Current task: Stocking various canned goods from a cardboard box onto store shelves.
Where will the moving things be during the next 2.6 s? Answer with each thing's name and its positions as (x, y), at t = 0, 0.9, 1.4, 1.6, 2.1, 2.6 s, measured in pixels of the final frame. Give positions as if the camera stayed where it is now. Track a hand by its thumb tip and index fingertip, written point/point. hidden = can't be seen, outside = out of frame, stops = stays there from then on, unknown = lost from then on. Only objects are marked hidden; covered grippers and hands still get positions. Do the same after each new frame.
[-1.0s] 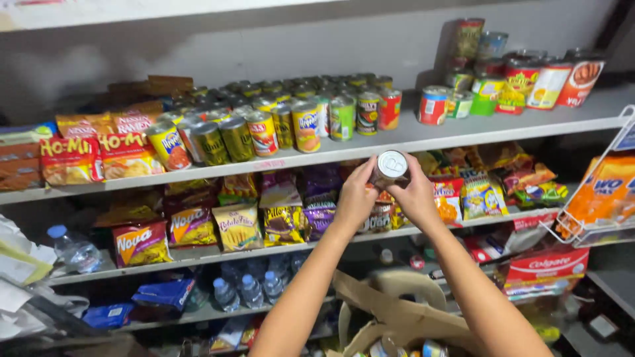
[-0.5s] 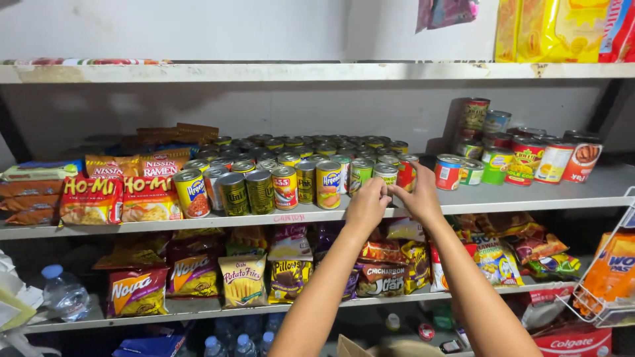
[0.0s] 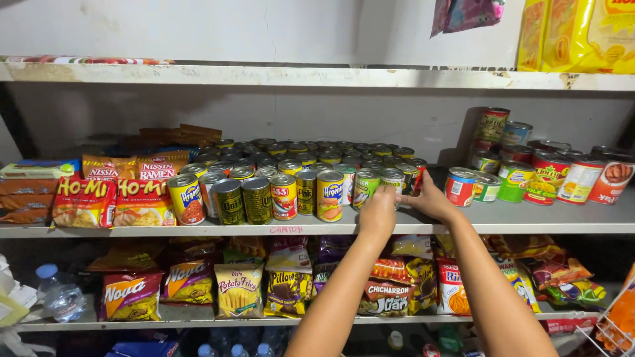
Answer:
white-labelled pull-tab can: (392, 184) (397, 179) (408, 187) hidden hidden hidden
left hand: (391, 198)/(391, 195) (400, 191)/(396, 182) (469, 292)/(469, 274) outside outside outside
right hand: (396, 199)/(416, 169) (405, 188)/(432, 160) (469, 295)/(467, 279) outside outside outside

